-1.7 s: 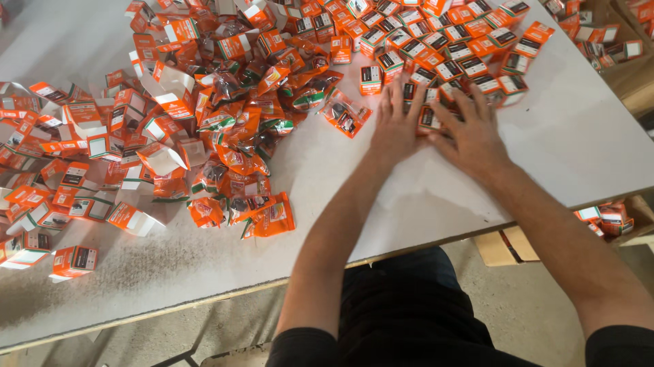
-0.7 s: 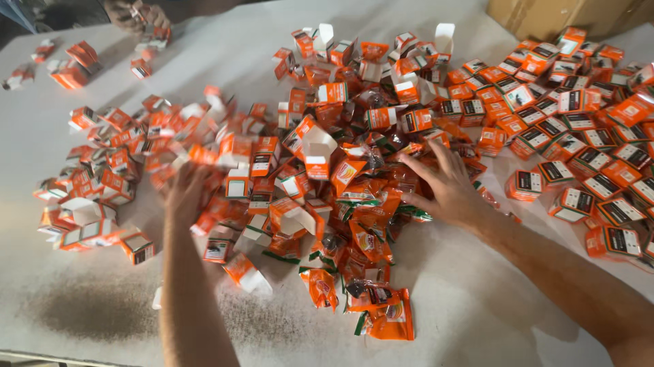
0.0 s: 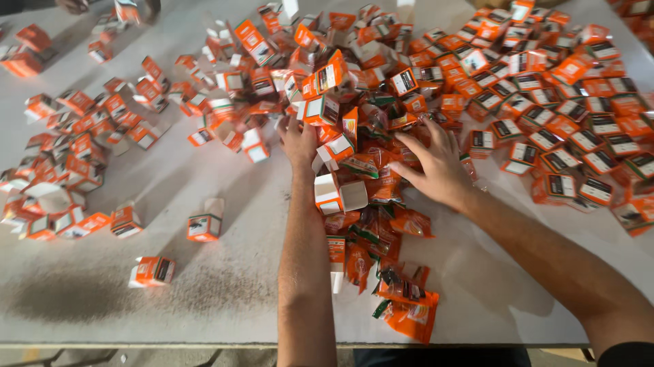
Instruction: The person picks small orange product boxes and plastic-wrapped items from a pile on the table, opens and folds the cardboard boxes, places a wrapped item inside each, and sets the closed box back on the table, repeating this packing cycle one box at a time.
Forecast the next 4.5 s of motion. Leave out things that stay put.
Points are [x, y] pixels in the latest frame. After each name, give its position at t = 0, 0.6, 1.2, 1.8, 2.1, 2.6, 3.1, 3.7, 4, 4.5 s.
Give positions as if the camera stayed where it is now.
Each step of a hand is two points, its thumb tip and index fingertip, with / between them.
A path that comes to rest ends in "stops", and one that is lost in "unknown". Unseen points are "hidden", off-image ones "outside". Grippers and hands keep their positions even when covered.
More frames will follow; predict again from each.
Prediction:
small orange cardboard box: [334, 255] [334, 255] [330, 270] [434, 308] [450, 304] [455, 305] [447, 302] [454, 305] stops
orange plastic-wrapped part: [410, 316] [445, 296] [454, 291] [489, 330] [494, 312] [520, 310] [469, 319] [474, 322] [465, 322] [466, 319]
left hand: [308, 116]/[296, 102] [283, 119]/[270, 112] [334, 282]/[348, 266] [453, 312]/[437, 305] [458, 323]/[445, 316] [470, 335]/[461, 303] [464, 338]/[465, 296] [465, 339]/[468, 303] [460, 341]/[465, 300] [475, 337]/[465, 305]
right hand: [394, 168]/[402, 135] [444, 358]/[457, 334] [504, 315]/[490, 296] [471, 331]/[490, 305] [480, 310]/[489, 295] [510, 330]/[514, 297] [488, 340]/[473, 314] [491, 349]/[491, 340] [485, 356]/[487, 355] [475, 322]/[477, 310]

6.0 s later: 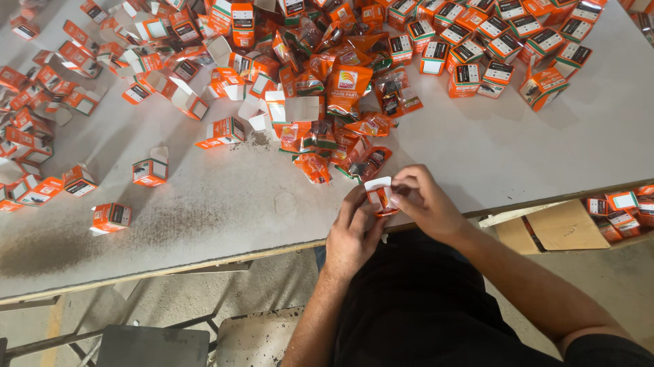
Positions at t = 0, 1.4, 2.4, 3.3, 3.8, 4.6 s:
small orange cardboard box: [381, 198] [405, 182] [476, 96] stops
small orange cardboard box: [294, 109] [294, 109] [382, 202] [388, 196] stops
orange plastic-wrapped part: [371, 125] [371, 125] [427, 188] [440, 181] [422, 186] [390, 195]
left hand: [385, 217]/[373, 203] [381, 223]/[384, 203] [360, 220]/[373, 210] [392, 213]/[378, 189] [392, 216]/[380, 183] [393, 217]/[378, 177]
right hand: [392, 198]/[395, 181] [413, 198]/[404, 183] [408, 187]/[410, 183] [425, 175]/[422, 180] [433, 171]/[424, 164] [410, 211]/[395, 198]

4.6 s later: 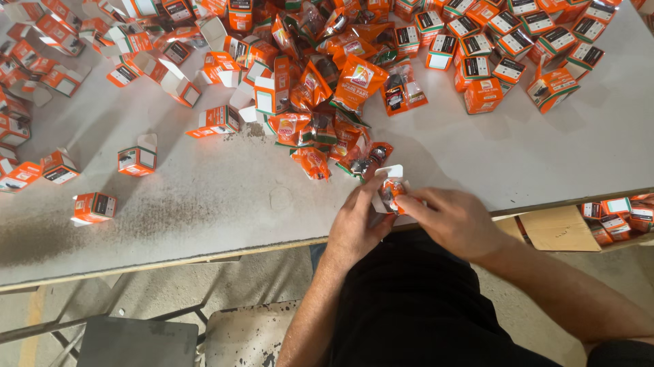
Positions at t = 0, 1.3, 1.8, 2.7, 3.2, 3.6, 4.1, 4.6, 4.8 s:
small orange cardboard box: [388, 194] [401, 193] [401, 200] [410, 198] [483, 118] [515, 87] stops
small orange cardboard box: [272, 90] [272, 90] [272, 90] [272, 90] [272, 90] [271, 85] [356, 209] [379, 199] [389, 209]
orange plastic-wrapped part: [402, 89] [402, 89] [402, 89] [402, 89] [402, 89] [386, 106] [399, 139] [416, 181] [424, 200]
left hand: [394, 218]/[381, 175] [395, 215]/[396, 200] [388, 218]/[375, 197] [390, 218]/[391, 205] [382, 222]/[382, 202] [283, 99]/[260, 65] [376, 228]/[354, 193] [395, 220]/[374, 194] [389, 231]/[386, 205]
right hand: [413, 212]/[398, 199] [406, 208]/[399, 196] [402, 221]/[396, 199] [402, 215]/[397, 202] [460, 148]/[463, 122] [377, 113]/[384, 83] [426, 143]/[420, 125] [415, 183]/[421, 185] [397, 206]/[413, 188]

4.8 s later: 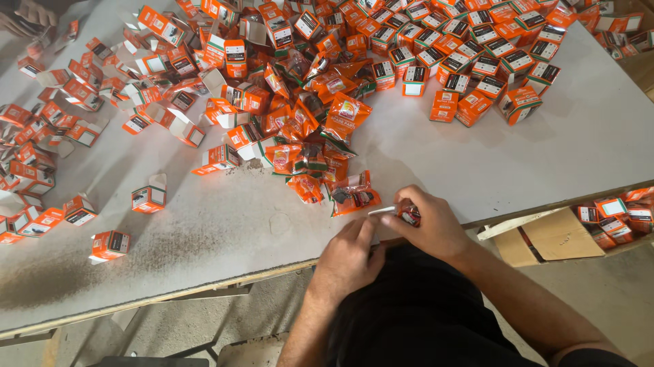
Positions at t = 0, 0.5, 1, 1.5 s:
small orange cardboard box: [379, 225] [380, 226] [373, 213] [372, 211]
orange plastic-wrapped part: [410, 214] [400, 213] [381, 216] [378, 210]
left hand: [381, 246]/[375, 221] [392, 244]/[372, 224] [383, 234]/[369, 196] [385, 234]/[369, 209]
right hand: [386, 221]/[400, 204] [388, 211]/[398, 199] [388, 238]/[386, 208] [388, 233]/[378, 208]

